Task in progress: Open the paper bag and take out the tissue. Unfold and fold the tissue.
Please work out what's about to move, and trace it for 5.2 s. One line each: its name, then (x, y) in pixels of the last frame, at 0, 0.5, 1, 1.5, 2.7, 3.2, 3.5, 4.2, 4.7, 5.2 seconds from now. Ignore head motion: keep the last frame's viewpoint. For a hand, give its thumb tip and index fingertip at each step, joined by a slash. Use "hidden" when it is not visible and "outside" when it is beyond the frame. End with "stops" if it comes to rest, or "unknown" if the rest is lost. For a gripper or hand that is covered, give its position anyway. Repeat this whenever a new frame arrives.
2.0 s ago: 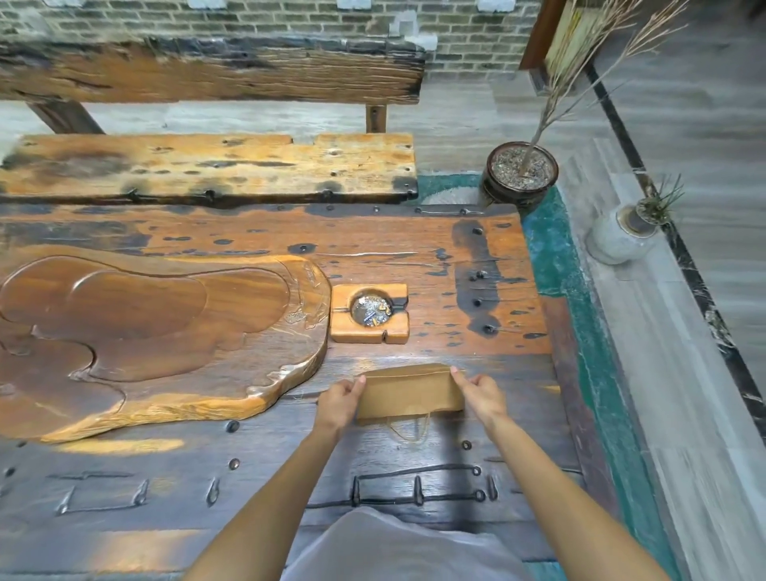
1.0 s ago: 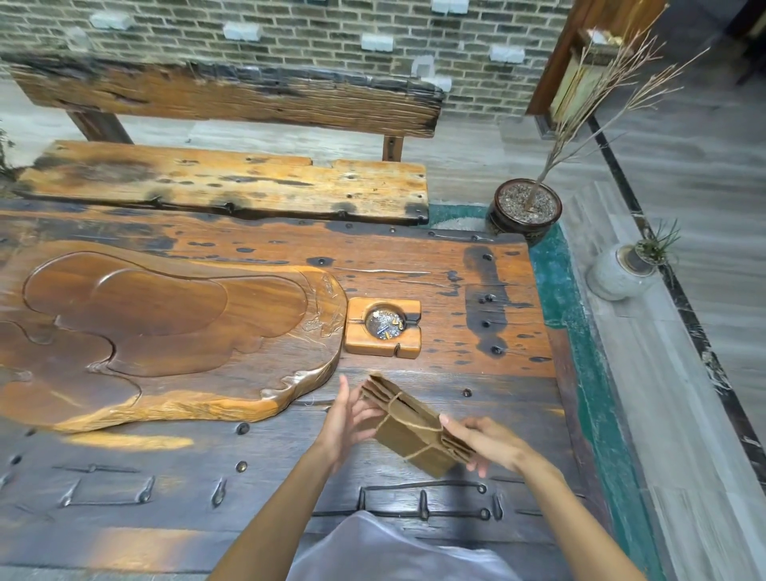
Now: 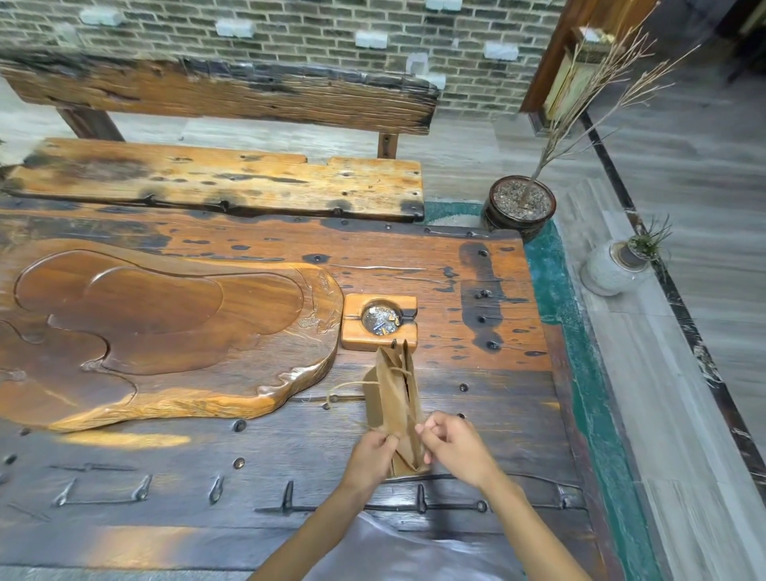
brown paper bag: (394, 405) (405, 405) (409, 413) (411, 412) (383, 351) (395, 355) (402, 358) (387, 419) (394, 491) (394, 491)
white tissue: hidden hidden hidden (402, 401) (387, 408) (384, 395) (399, 385) (419, 379) (423, 360) (435, 342)
left hand: (399, 435)/(403, 461) (391, 429)/(389, 458) (397, 438)/(377, 464) (381, 437)/(370, 424) (329, 428)/(348, 401) (338, 418)/(356, 413) (351, 410)/(367, 412) (383, 403)/(375, 387) (359, 363)/(364, 342) (415, 326)/(414, 285)
right hand: (417, 429)/(424, 447) (446, 448)/(422, 429) (453, 404)/(437, 395) (386, 435)/(398, 435) (400, 400)/(406, 403) (392, 392)/(400, 388) (405, 391)/(414, 387) (422, 376)/(436, 370) (444, 364)/(446, 350) (473, 301)/(472, 310)

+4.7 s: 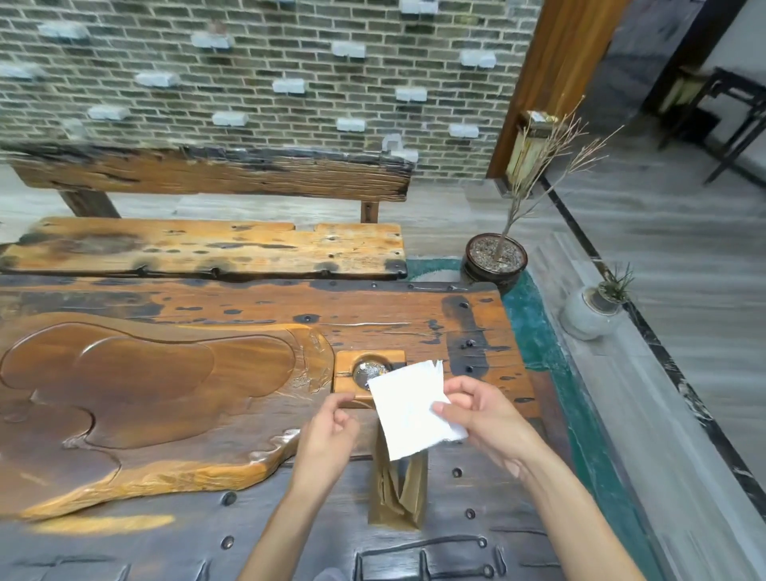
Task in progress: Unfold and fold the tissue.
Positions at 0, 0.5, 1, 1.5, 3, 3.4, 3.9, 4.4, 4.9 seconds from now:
white tissue: (413, 409) (422, 388) (427, 373) (416, 377) (421, 331) (413, 321) stops
left hand: (353, 416)/(356, 395) (403, 373)/(400, 337) (421, 367)/(409, 317) (397, 276)/(396, 297) (384, 304)/(402, 301) (371, 293)/(386, 289) (353, 293)/(372, 298) (356, 277)/(375, 279) (373, 287)/(372, 283)
right hand: (433, 410)/(434, 397) (451, 347)/(451, 356) (440, 319)/(440, 328) (422, 349)/(422, 332) (441, 318)/(435, 291) (457, 306)/(442, 283) (475, 298)/(467, 317) (452, 272)/(441, 284) (450, 272)/(442, 273)

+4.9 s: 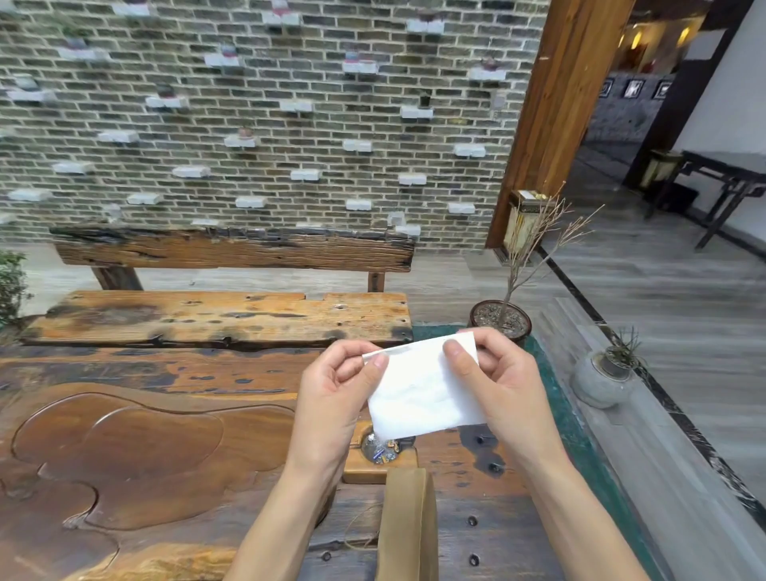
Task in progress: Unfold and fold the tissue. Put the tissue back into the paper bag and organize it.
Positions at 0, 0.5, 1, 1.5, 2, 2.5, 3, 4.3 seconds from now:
white tissue: (423, 387) (413, 377) (414, 377) (428, 398) (431, 405) (435, 420) (440, 436) (433, 530)
left hand: (385, 359)/(384, 356) (384, 344)/(384, 342) (374, 340)/(379, 346) (407, 338)/(413, 339) (431, 366)/(431, 362) (406, 373)/(415, 403) (412, 382)/(417, 410) (366, 579)/(379, 568)
right hand: (450, 346)/(444, 346) (451, 345)/(448, 341) (445, 340)/(450, 375) (464, 332)/(455, 339) (445, 355)/(442, 365) (450, 371)/(450, 399) (438, 403)/(415, 401) (438, 519)/(428, 519)

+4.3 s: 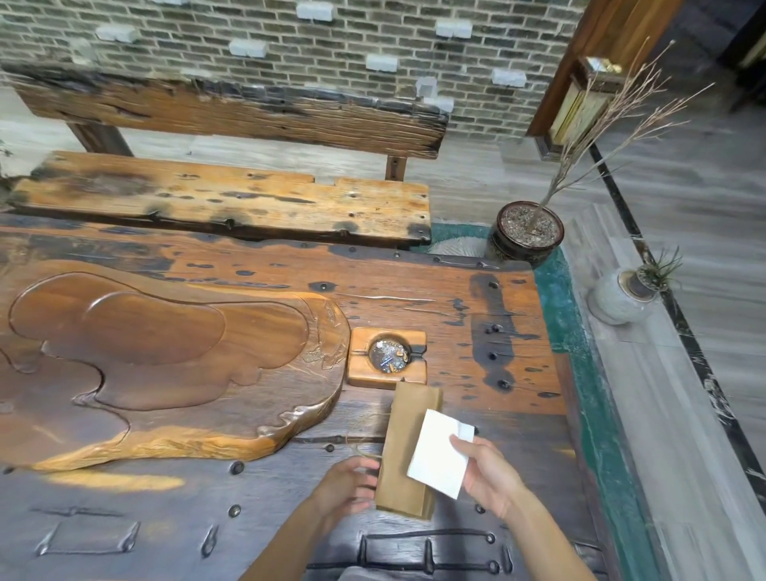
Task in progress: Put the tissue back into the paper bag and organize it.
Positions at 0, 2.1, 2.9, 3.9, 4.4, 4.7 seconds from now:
brown paper bag: (405, 446) (426, 472) (443, 478) (427, 443) stops
white tissue: (439, 453) (423, 497) (426, 476) (409, 444) (384, 437) (388, 438)
left hand: (367, 484)/(381, 476) (408, 487)/(417, 490) (396, 502)/(404, 506) (394, 494)/(396, 501) (360, 492)/(370, 486) (366, 489)/(379, 494)
right hand: (446, 445)/(435, 441) (418, 479)/(409, 474) (430, 456)/(429, 448) (408, 424)/(407, 429) (388, 417)/(387, 422) (390, 422)/(392, 422)

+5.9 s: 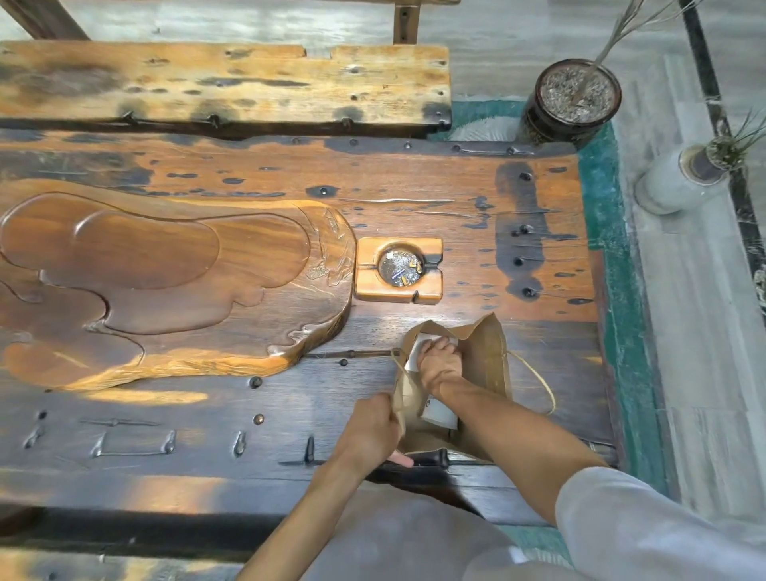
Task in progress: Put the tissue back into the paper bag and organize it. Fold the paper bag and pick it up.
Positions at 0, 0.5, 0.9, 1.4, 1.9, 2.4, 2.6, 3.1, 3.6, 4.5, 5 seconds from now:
brown paper bag: (451, 389) (459, 387) (460, 390) (467, 398) (471, 395) (471, 396) (471, 395) (474, 396) (474, 397) (471, 406) (462, 399)
white tissue: (418, 351) (422, 356) (436, 354) (441, 365) stops
blue and white paper cup: (439, 412) (439, 412) (439, 412) (449, 424) (444, 403) (442, 402) (449, 404) (455, 402) (457, 410) stops
left hand: (394, 415)/(407, 422) (401, 415)/(414, 428) (396, 408)/(410, 422) (399, 409)/(410, 422) (398, 413)/(414, 419) (401, 413)/(418, 415) (401, 414)/(418, 417) (406, 416)/(418, 423) (413, 425)/(422, 431) (425, 438)/(436, 428) (435, 480)/(426, 454)
right hand: (437, 356)/(438, 338) (440, 364)/(431, 344) (436, 412)/(438, 370) (459, 421)/(444, 377) (456, 386)/(450, 374) (458, 391)/(453, 376) (462, 401)/(458, 395) (451, 378)/(461, 370) (461, 357)/(474, 379) (547, 456)/(556, 457) (536, 398)/(513, 395)

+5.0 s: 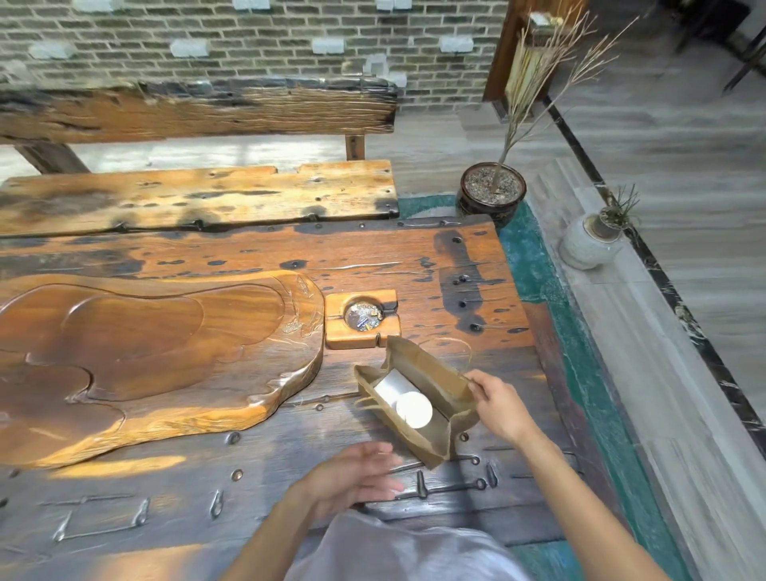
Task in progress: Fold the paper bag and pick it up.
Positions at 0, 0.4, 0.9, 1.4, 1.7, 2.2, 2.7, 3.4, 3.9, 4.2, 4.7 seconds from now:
brown paper bag: (418, 399) (412, 399) (420, 411) (410, 414) (408, 413) (406, 412) (399, 411) (404, 411) (402, 385) (401, 320) (412, 135)
left hand: (400, 464)/(394, 455) (344, 364)/(349, 376) (367, 380)/(371, 388) (365, 414)/(370, 403) (362, 407)/(363, 395) (375, 439)/(369, 414) (383, 406)/(388, 394) (366, 411)/(374, 402) (353, 371)/(349, 384) (343, 301)/(330, 314) (296, 64)/(296, 91)
right hand: (475, 387)/(458, 388) (454, 363)/(443, 370) (469, 360)/(463, 381) (451, 410)/(448, 398) (447, 405)/(450, 404) (438, 414)/(441, 401) (407, 408)/(403, 398) (451, 412)/(450, 410) (448, 368)/(464, 370) (461, 304)/(460, 299) (521, 75)/(521, 66)

